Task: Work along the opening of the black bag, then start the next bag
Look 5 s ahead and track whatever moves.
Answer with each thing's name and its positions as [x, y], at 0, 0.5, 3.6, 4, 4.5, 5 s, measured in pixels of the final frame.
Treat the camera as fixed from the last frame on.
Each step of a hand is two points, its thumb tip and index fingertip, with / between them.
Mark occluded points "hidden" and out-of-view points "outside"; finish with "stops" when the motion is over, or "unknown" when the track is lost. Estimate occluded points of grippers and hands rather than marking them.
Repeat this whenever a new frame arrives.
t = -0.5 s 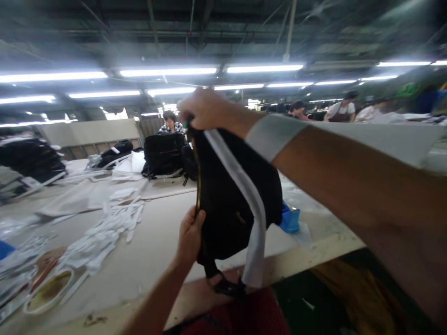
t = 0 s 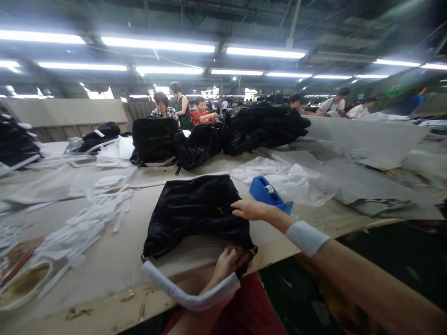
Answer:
small white paper wrapper: hidden hidden [318, 186] [242, 225] [221, 236] [219, 238]
left hand: [241, 247]/[245, 246] [210, 239]/[214, 245] [223, 217]/[222, 217] [221, 223]/[226, 219] [224, 222]/[224, 222] [220, 227]/[223, 223]
right hand: [233, 211]/[230, 210] [223, 216]/[223, 214] [317, 186]/[316, 188] [244, 221]/[241, 215] [226, 226]/[226, 222] [221, 236]/[221, 232]

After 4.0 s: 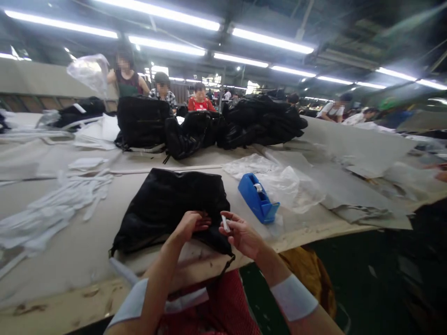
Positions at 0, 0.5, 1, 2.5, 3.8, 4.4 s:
small white paper wrapper: [225, 223] [202, 231] [200, 234] [204, 224] stops
right hand: [227, 219]/[225, 212] [209, 222]/[209, 218] [202, 232]/[203, 228] [204, 212]/[207, 214] [204, 210]/[209, 210] [205, 210]/[209, 210]

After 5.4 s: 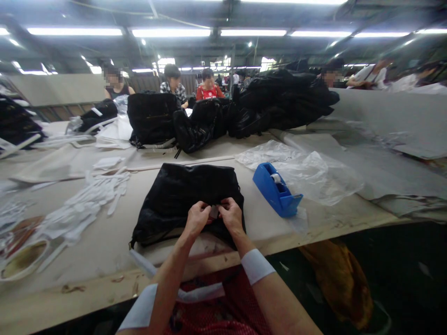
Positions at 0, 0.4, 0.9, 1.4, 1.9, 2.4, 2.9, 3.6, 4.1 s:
right hand: [217, 205]/[220, 203] [219, 204]/[222, 204] [219, 203]/[223, 204] [219, 204]/[223, 205] [220, 205]/[223, 205] [220, 209]/[212, 208] [220, 208]/[215, 211] [216, 203]/[215, 206] [218, 199]/[215, 201]

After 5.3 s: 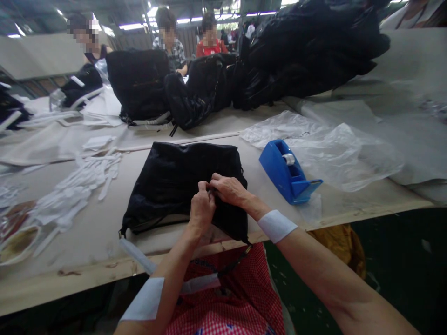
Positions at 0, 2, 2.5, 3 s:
piece of clear tape: hidden hidden [316, 192] [231, 187]
left hand: [210, 193]/[210, 187] [212, 194]/[213, 196] unknown
right hand: [213, 190]/[213, 191] [307, 173]/[307, 180] [321, 191]/[324, 196] [236, 198]/[242, 198]

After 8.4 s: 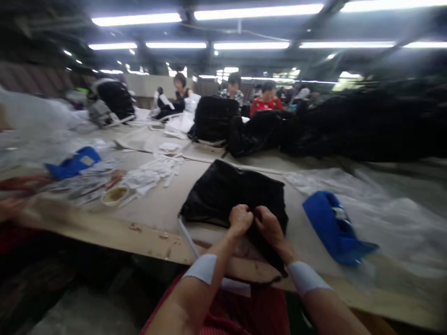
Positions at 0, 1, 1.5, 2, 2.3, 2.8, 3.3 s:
left hand: [252, 212]/[251, 213] [258, 216]/[259, 221] [177, 166]/[174, 162] [236, 201]/[229, 211] [256, 217]/[257, 222] [254, 214]/[256, 221] [198, 204]/[201, 201]
right hand: [250, 214]/[249, 209] [263, 212]/[262, 214] unknown

